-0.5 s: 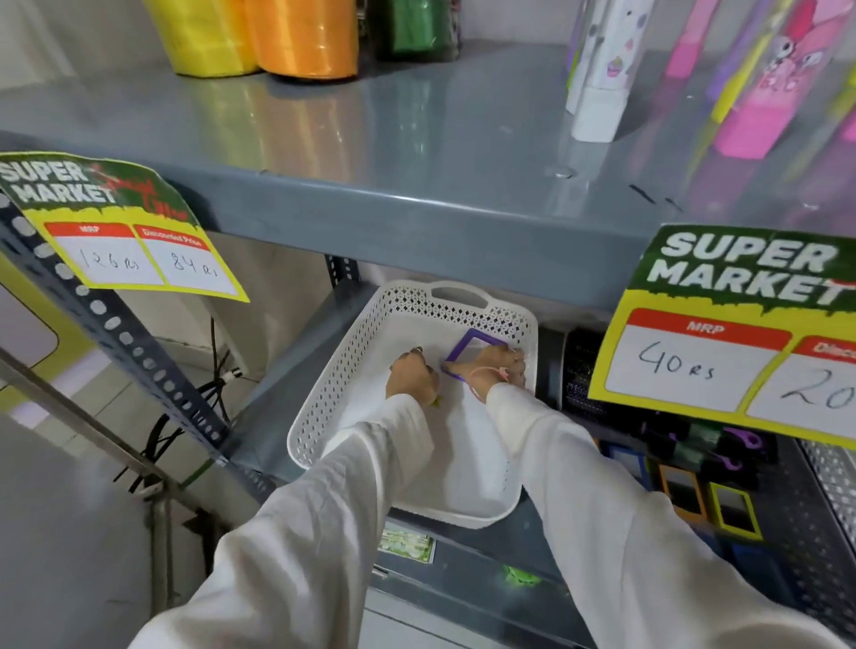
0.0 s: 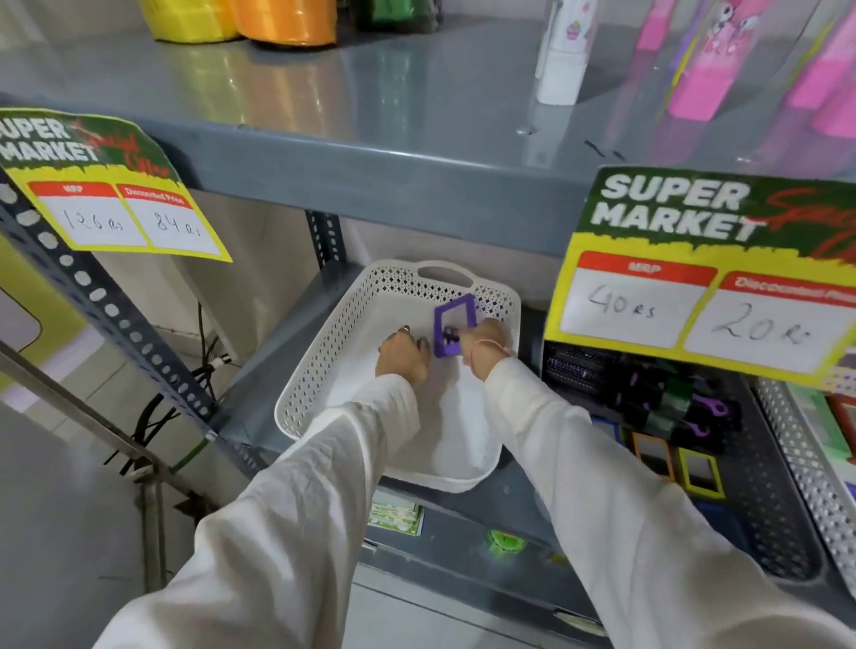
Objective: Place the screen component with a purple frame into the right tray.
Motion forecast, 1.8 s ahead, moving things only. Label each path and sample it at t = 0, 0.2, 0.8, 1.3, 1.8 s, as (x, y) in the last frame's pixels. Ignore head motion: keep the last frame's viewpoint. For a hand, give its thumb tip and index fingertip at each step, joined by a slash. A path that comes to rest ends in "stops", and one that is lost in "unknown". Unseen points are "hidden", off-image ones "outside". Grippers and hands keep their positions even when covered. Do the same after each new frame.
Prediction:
purple-framed rectangular screen: (455, 325) (476, 306) (741, 337) outside outside
left hand: (420, 338)/(410, 345) (423, 318)/(401, 316) (674, 362)/(642, 355) outside outside/(845, 496)
right hand: (463, 333)/(470, 334) (489, 316)/(486, 321) (756, 355)/(745, 355) outside outside

